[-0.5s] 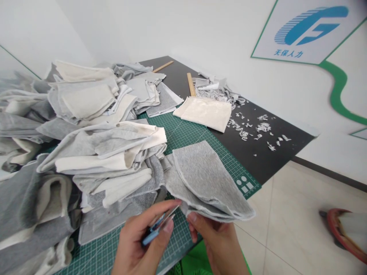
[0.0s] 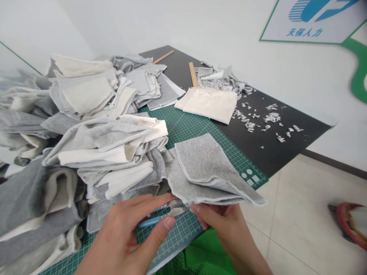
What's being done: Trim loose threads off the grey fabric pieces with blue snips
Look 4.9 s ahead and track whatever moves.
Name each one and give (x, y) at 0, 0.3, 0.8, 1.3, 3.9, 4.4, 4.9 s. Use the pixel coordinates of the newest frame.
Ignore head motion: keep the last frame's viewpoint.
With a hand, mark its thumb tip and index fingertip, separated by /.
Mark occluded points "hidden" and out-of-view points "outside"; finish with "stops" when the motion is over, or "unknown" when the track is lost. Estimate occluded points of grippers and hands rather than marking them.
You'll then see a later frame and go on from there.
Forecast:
blue thread snips: (162, 214) (166, 211) (169, 210) (168, 209) (165, 211) (161, 206) (173, 189)
folded grey fabric piece: (211, 171) (211, 172) (209, 172) (208, 172) (208, 173) (208, 174) (208, 185)
left hand: (168, 219)/(172, 199) (173, 217)/(181, 199) (178, 212)/(189, 206) (178, 214)/(183, 218) (174, 215)/(179, 219) (170, 210)/(179, 198) (180, 192)/(184, 178)
right hand: (190, 204)/(201, 207) (190, 206)/(205, 213) (190, 206)/(200, 202) (191, 205)/(199, 201) (191, 207)/(199, 204) (192, 204)/(200, 212) (189, 269)/(181, 257)

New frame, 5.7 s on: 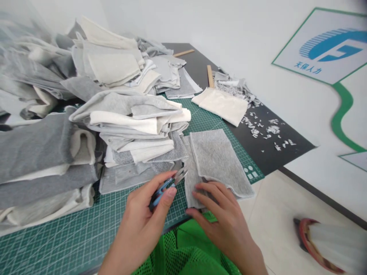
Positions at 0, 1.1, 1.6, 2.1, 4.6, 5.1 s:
blue thread snips: (169, 186) (200, 199) (183, 196) (165, 192) (122, 184) (117, 186)
folded grey fabric piece: (217, 168) (213, 167) (221, 167) (220, 171) (212, 175) (212, 175)
left hand: (173, 189)/(174, 175) (202, 196)/(207, 210) unknown
right hand: (192, 206)/(193, 196) (236, 166)/(233, 168) (205, 209)/(198, 205) (256, 195)/(259, 192) (177, 188)/(173, 170) (157, 243)/(141, 225)

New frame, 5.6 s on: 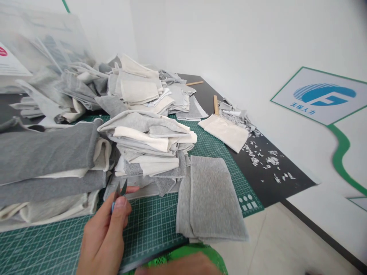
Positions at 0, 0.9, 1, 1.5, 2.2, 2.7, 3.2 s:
blue thread snips: (118, 198) (111, 200) (115, 198) (123, 198) (132, 200) (136, 199) hidden
folded grey fabric piece: (211, 199) (211, 199) (211, 199) (211, 199) (213, 195) (212, 193) (211, 183)
left hand: (126, 197)/(133, 190) (119, 197)/(127, 190) (122, 198)/(130, 190) (130, 197)/(136, 190) (138, 199)/(143, 192) (143, 197)/(147, 191) unknown
right hand: (168, 254)/(155, 229) (171, 250)/(166, 222) (179, 235)/(179, 209) (205, 217)/(204, 192) (215, 215)/(210, 190) (236, 212)/(225, 203) (232, 200)/(224, 186)

